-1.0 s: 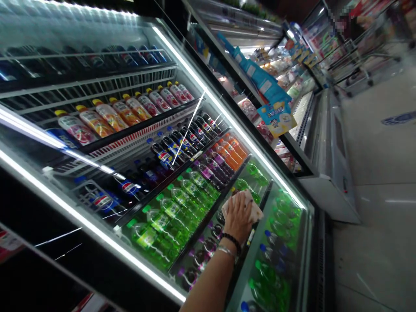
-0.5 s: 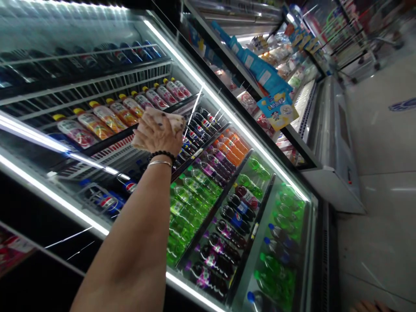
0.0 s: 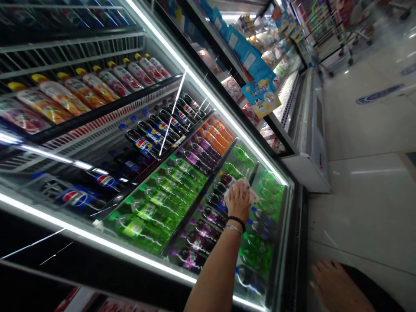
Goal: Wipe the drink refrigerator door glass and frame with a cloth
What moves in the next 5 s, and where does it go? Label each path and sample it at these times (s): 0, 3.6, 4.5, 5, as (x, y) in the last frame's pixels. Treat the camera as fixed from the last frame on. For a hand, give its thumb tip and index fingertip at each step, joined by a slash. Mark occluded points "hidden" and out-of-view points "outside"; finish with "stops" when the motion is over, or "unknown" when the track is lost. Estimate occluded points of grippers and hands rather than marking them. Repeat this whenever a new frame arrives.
white polka-dot cloth: (242, 194) (217, 202) (241, 250) (151, 237)
left hand: (249, 201)/(248, 187) (225, 213)/(219, 196) (243, 263)/(245, 242) (186, 248)/(157, 244)
right hand: (318, 282)/(312, 276) (296, 291)/(294, 287) (291, 286)/(293, 285) (292, 288)/(295, 288)

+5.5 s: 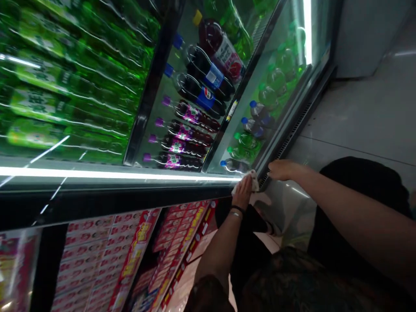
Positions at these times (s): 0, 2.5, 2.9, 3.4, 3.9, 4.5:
white polka-dot cloth: (247, 183) (289, 126) (273, 160) (252, 207) (247, 223) (236, 228)
left hand: (246, 193)/(251, 181) (290, 129)/(295, 125) unknown

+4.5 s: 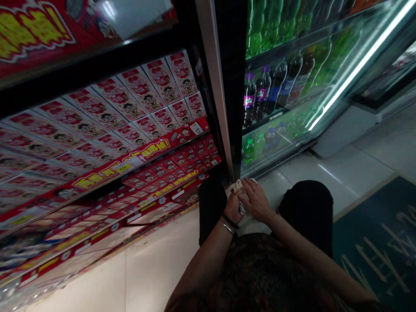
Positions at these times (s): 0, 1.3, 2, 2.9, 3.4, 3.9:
white polka-dot cloth: (238, 192) (222, 100) hidden hidden hidden outside
left hand: (244, 187)/(246, 185) (223, 197)/(226, 201) (215, 196)/(222, 197) (216, 198)/(222, 200) (213, 166)/(219, 168) (221, 145)/(215, 135)
right hand: (242, 195)/(241, 182) (213, 123)/(212, 118) unknown

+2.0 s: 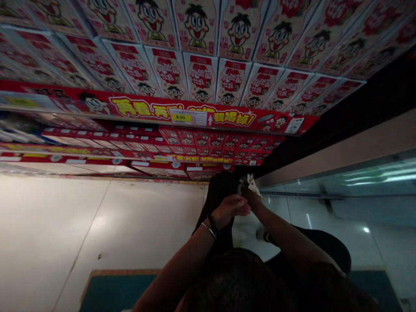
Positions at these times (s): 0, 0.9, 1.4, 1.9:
left hand: (245, 203)/(245, 204) (246, 206)/(244, 207) (260, 170)/(258, 172) (307, 160)/(301, 142)

